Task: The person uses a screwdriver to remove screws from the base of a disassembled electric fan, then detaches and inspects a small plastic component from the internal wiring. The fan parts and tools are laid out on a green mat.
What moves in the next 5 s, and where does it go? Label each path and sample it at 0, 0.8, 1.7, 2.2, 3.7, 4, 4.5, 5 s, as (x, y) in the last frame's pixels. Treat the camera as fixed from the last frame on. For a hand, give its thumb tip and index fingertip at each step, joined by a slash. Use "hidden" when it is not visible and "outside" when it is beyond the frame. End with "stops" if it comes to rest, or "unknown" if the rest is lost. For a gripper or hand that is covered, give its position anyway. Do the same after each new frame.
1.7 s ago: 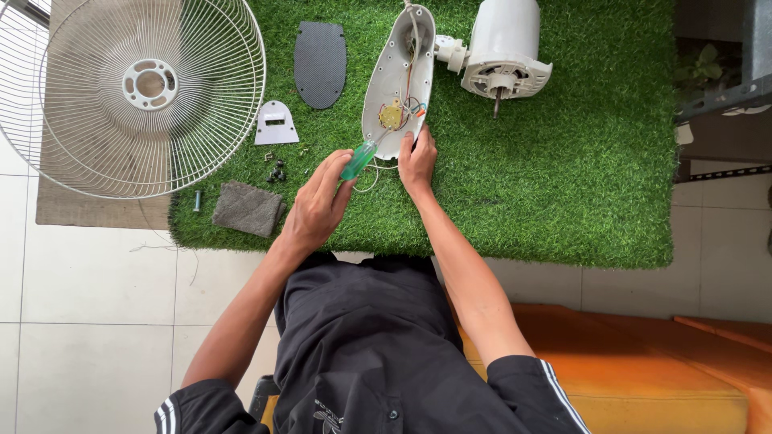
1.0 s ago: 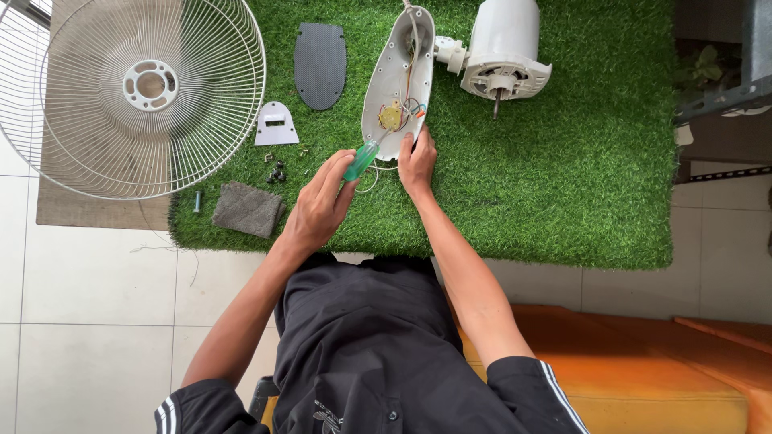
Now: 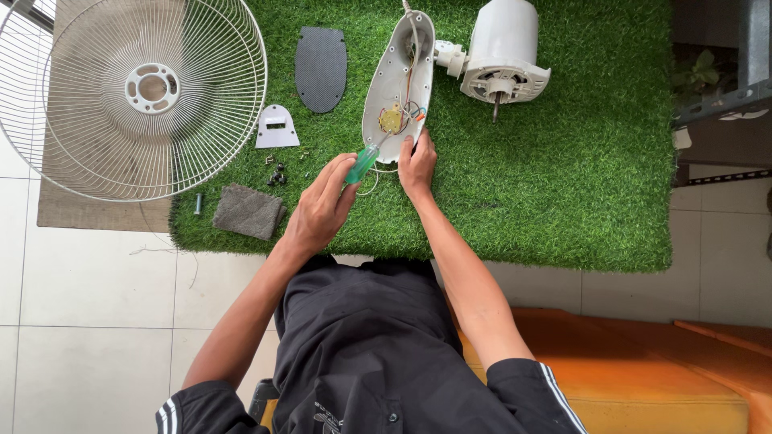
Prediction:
green-handled screwdriver: (364, 162) (370, 164) (347, 156) (352, 162) (335, 187) stops
left hand: (356, 185)/(350, 158) (368, 192)/(356, 163) (354, 172)/(343, 144) (357, 170)/(345, 158) (337, 198)/(331, 179) (336, 202)/(332, 186) (330, 201)/(326, 185) (336, 205)/(329, 187)
right hand: (409, 137)/(412, 128) (409, 137)/(412, 128) (409, 137)/(412, 127) (406, 135)/(411, 126) (387, 129)/(391, 129) (390, 131)/(384, 122) (389, 130)/(394, 128) (387, 125)/(389, 122)

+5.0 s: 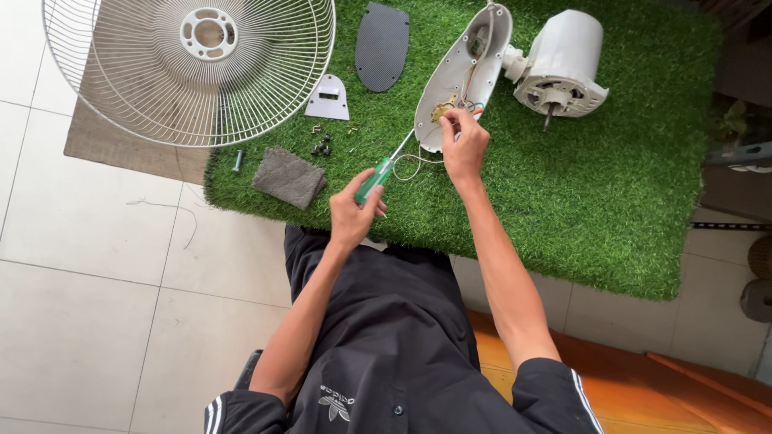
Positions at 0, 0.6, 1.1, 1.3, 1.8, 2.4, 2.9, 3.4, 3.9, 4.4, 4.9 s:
yellow wired switch board: (443, 112) (443, 112) (448, 115) (454, 115) (463, 122) (474, 131) (478, 143) (475, 146) (472, 143) (470, 136) (469, 137)
small silver screw: (442, 117) (355, 150) stops
left hand: (381, 187)/(376, 168) (390, 195)/(378, 178) (419, 148)/(417, 128) (438, 132)/(444, 104) (450, 140)/(454, 133) (469, 134)/(469, 126) (468, 149)/(469, 134) (448, 113)/(458, 105) (461, 104)/(464, 102) (458, 96)/(467, 95) (447, 124)/(464, 115)
right hand: (443, 117)/(445, 115) (364, 149)/(367, 138) (454, 128)/(465, 121) (452, 132)/(457, 125) (461, 143)/(469, 132) (452, 141)/(478, 126) (467, 139)/(484, 127) (461, 145)/(480, 131) (462, 150)/(483, 131) (457, 142)/(477, 126) (457, 143)/(477, 126)

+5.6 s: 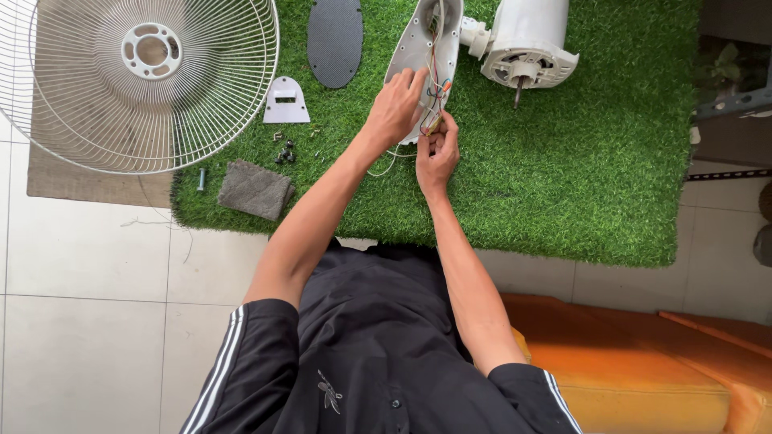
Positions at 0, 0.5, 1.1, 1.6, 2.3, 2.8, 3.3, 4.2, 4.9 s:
white fan base housing: (426, 65) (420, 62) (414, 60) (418, 61) (418, 63) (418, 63) (417, 64) (399, 60) (397, 52)
yellow wired switch board: (434, 124) (434, 121) (438, 122) (441, 124) (442, 125) (442, 125) (441, 124) (380, 94) (399, 76)
left hand: (415, 109)/(422, 70) (423, 101)/(415, 68) (415, 102)/(417, 69) (417, 110)/(420, 103) (416, 115)/(422, 90) (420, 111)/(415, 68) (424, 97)/(417, 74) (389, 94)/(390, 80) (390, 103)/(388, 85)
right hand: (422, 133)/(440, 112) (420, 130)/(442, 109) (430, 126)/(432, 111) (428, 126)/(432, 115) (427, 127)/(432, 115) (426, 127)/(432, 115) (426, 128)/(432, 115) (398, 149)/(424, 105) (384, 134)/(425, 95)

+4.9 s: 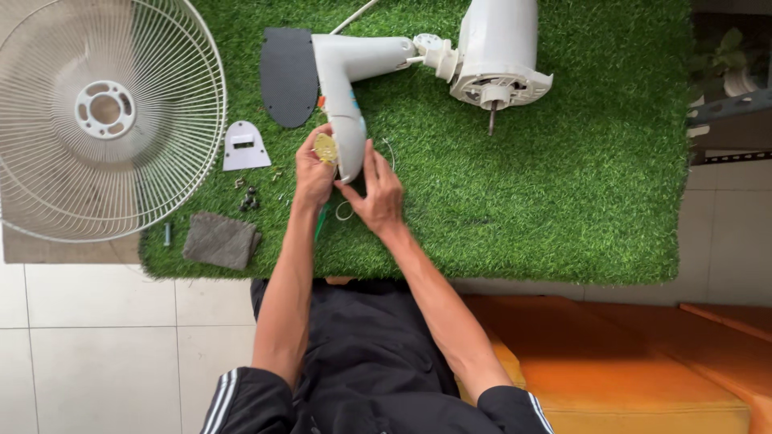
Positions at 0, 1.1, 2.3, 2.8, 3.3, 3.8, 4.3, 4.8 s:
white fan base housing: (341, 93) (340, 92) (350, 97) (375, 100) (356, 121) (341, 129) (358, 123) (333, 121)
yellow wired switch board: (326, 148) (321, 143) (361, 172) (361, 172) (361, 172) (361, 163) (296, 128) (302, 147)
white pull cord with plastic rotor: (345, 210) (345, 210) (343, 194) (345, 173) (325, 203) (296, 246) (248, 319) (248, 319)
left hand: (343, 145)/(339, 125) (333, 146)/(332, 126) (322, 131)/(320, 122) (346, 167)/(348, 158) (362, 203)/(354, 178) (378, 153)/(377, 132) (312, 106)/(294, 75) (334, 139)/(294, 108)
right hand: (335, 185)/(372, 144) (338, 186)/(358, 151) (381, 168)/(390, 149) (399, 168)/(393, 164) (390, 181)/(410, 151) (383, 187)/(410, 153) (407, 177)/(423, 149) (388, 160)/(411, 125)

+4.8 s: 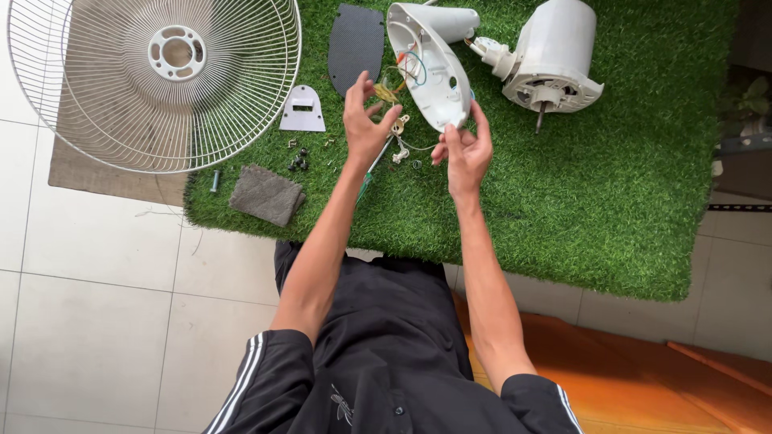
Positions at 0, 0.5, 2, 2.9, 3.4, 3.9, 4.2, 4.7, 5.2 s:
white fan base housing: (429, 64) (427, 67) (424, 89) stops
yellow wired switch board: (385, 93) (392, 112) stops
cream plastic switch casing: (398, 125) (397, 126) (393, 149) (420, 169) (429, 184) (439, 194) (439, 193) (421, 176) (428, 186)
small metal coil spring: (416, 164) (416, 164) (441, 165) (442, 188) (451, 183) (456, 186) (456, 188) (450, 201) (439, 210)
left hand: (395, 106)/(364, 73) (402, 135)/(396, 115) (386, 150)/(389, 118) (421, 185)/(427, 151) (432, 203)/(429, 164) (445, 214)/(439, 175) (445, 212)/(437, 175) (417, 189)/(426, 152) (422, 198)/(434, 167)
right hand: (447, 127)/(470, 100) (440, 131)/(463, 103) (435, 172)/(442, 157) (441, 196)/(447, 178) (450, 194)/(456, 174) (453, 196)/(455, 176) (453, 196)/(454, 177) (447, 211)/(455, 193) (436, 218)/(449, 202)

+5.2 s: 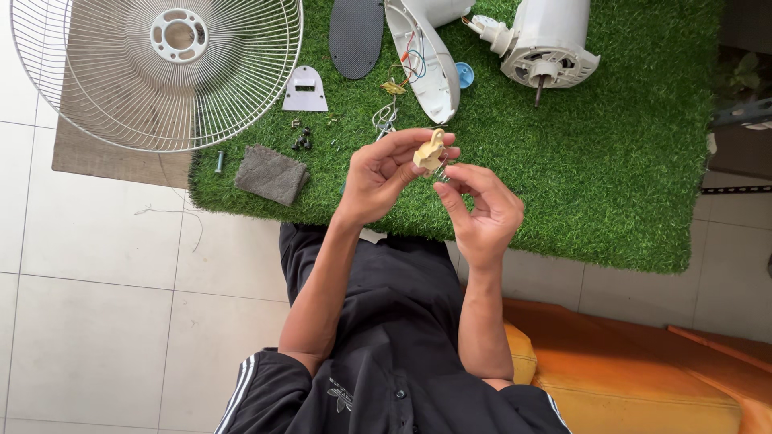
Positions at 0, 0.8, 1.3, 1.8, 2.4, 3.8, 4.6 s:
cream plastic switch casing: (429, 152) (433, 160) (435, 163) (439, 165) (440, 153) (448, 169) (449, 160)
left hand: (424, 165)/(435, 133) (427, 170)/(441, 140) (432, 176)/(442, 141) (433, 176)/(445, 150) (435, 166)/(450, 138) (438, 177)/(454, 153) (436, 176)/(452, 150)
right hand: (438, 185)/(451, 167) (441, 181)/(454, 167) (444, 182)/(452, 166) (439, 182)/(451, 169) (441, 179)/(450, 159) (454, 174)/(459, 172) (452, 168)/(452, 169)

